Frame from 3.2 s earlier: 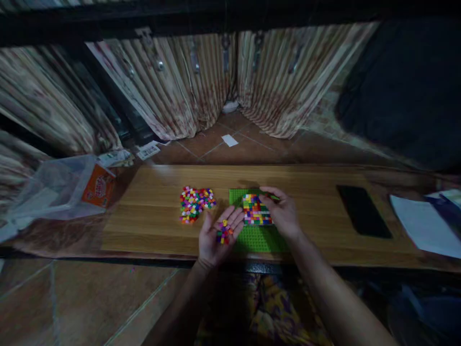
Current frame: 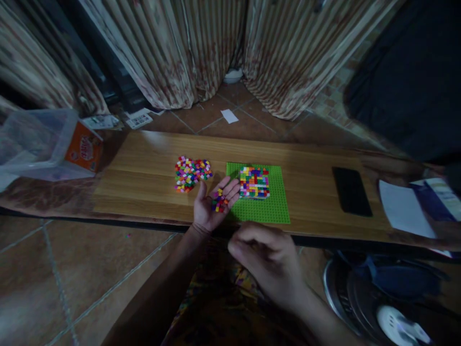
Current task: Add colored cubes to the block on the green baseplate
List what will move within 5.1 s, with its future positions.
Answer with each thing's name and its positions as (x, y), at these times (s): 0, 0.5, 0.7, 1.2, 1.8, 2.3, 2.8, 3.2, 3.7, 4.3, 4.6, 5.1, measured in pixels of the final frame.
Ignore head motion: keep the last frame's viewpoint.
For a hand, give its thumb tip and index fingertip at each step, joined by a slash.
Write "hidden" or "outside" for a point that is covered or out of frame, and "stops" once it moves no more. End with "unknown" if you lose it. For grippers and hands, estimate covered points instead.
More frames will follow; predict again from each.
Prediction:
small red cube: hidden hidden (222, 208) (255, 175) (250, 171) (248, 172) hidden hidden hidden hidden hidden hidden
small pink cube: hidden hidden hidden hidden hidden hidden hidden hidden (227, 203) (248, 168) stops
right hand: (234, 239)/(228, 240) (220, 212)/(216, 211) (226, 212)/(219, 211) (259, 175)/(255, 174) (249, 170)/(250, 167) (248, 170)/(247, 168) (263, 180)/(260, 177) (228, 206)/(222, 201) (231, 204)/(227, 202) (252, 168)/(243, 169) (247, 171)/(240, 173) (249, 170)/(247, 167)

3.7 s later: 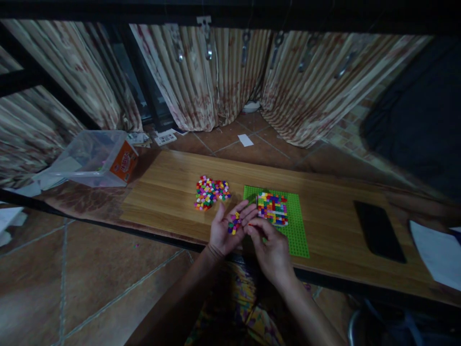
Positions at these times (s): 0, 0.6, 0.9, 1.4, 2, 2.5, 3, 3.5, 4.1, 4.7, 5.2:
small pink cube: (247, 227) (269, 194) (264, 194) (267, 195) (265, 193) (265, 192) hidden hidden hidden hidden hidden
small yellow cube: hidden hidden hidden hidden hidden hidden (239, 217) (253, 217) (276, 218) (275, 202) (262, 195)
right hand: (251, 228)/(246, 225) (273, 195)/(263, 194) (268, 196)/(260, 198) (269, 195)/(267, 192) (266, 193)/(262, 194) (268, 194)/(263, 194) (243, 218)/(235, 214) (242, 218)/(236, 218) (276, 222)/(272, 215) (276, 206)/(272, 202) (265, 196)/(263, 195)

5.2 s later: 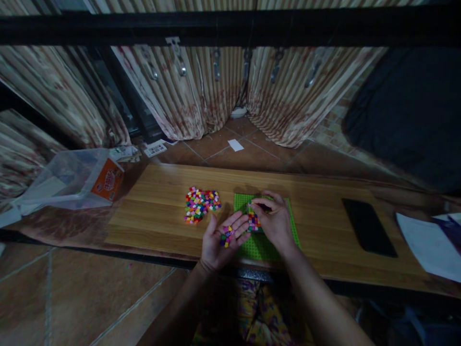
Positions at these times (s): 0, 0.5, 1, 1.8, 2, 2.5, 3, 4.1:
small magenta cube: hidden hidden hidden hidden hidden (230, 235) (240, 232) (248, 206)
right hand: (254, 204)/(253, 203) (254, 203)/(253, 202) (258, 199)/(255, 197) (253, 201)/(251, 202) (259, 205)/(253, 201) (233, 236)/(226, 231) (242, 235)/(238, 232) (250, 206)/(247, 208)

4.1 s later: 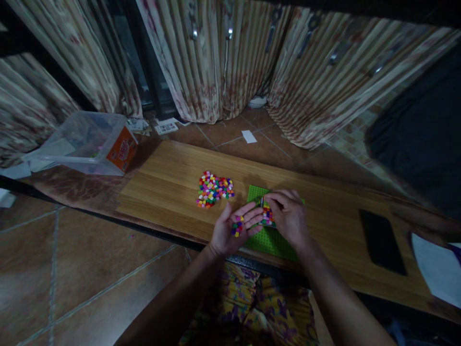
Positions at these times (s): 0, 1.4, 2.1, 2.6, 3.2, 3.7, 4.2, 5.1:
handful of small colored cubes: (238, 226) (236, 226) hidden hidden hidden (249, 232) (254, 234) (247, 218)
small yellow cube: hidden hidden hidden hidden hidden hidden (260, 227) (297, 214)
left hand: (231, 203)/(255, 205) (238, 208)/(244, 210) (258, 202)/(262, 200) (264, 204)/(265, 196) (259, 206)/(262, 200) (239, 215)/(257, 210) (248, 217)/(266, 212) (254, 209)/(257, 208)
right hand: (268, 199)/(263, 200) (277, 197)/(268, 195) (269, 197)/(262, 196) (271, 192)/(265, 193) (270, 192)/(265, 192) (276, 245)/(267, 236) (264, 241)/(259, 232) (299, 216)/(296, 213)

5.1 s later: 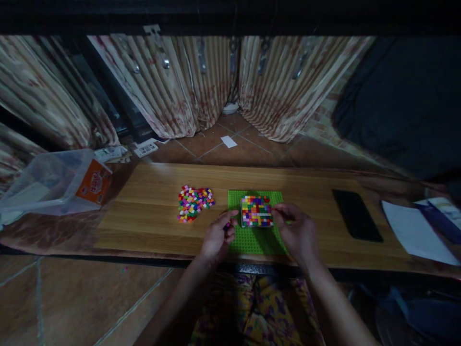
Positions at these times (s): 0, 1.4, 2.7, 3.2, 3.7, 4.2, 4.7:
small yellow cube: (273, 210) (272, 197) hidden hidden hidden hidden hidden
small yellow cube: hidden hidden (228, 235) (225, 233) (236, 234) (272, 207) (264, 202)
left hand: (233, 214)/(237, 212) (231, 217)/(237, 214) (216, 213)/(233, 211) (213, 211)/(232, 209) stops
right hand: (274, 211)/(273, 209) (273, 195)/(271, 196) (247, 228)/(241, 225) (227, 234)/(224, 234) (239, 237)/(233, 233) (276, 209)/(269, 207) (266, 204)/(263, 204)

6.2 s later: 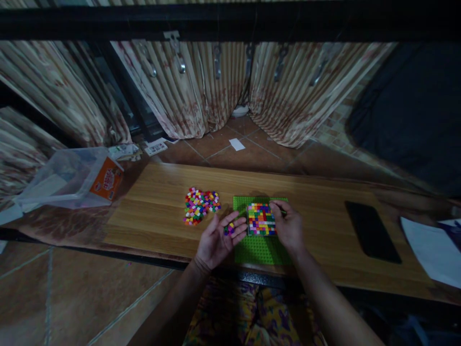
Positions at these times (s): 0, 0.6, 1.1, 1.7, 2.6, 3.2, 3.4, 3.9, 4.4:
small orange cube: hidden (228, 225) (249, 225) (277, 225) (272, 210) (262, 213) (268, 213) stops
right hand: (272, 204)/(269, 204) (243, 230)/(236, 224) (230, 225)/(227, 225) (280, 228)/(274, 223) (275, 211)/(270, 211) (264, 214)/(260, 214) (270, 213)/(267, 213) (273, 213)/(268, 215) (275, 213)/(270, 209)

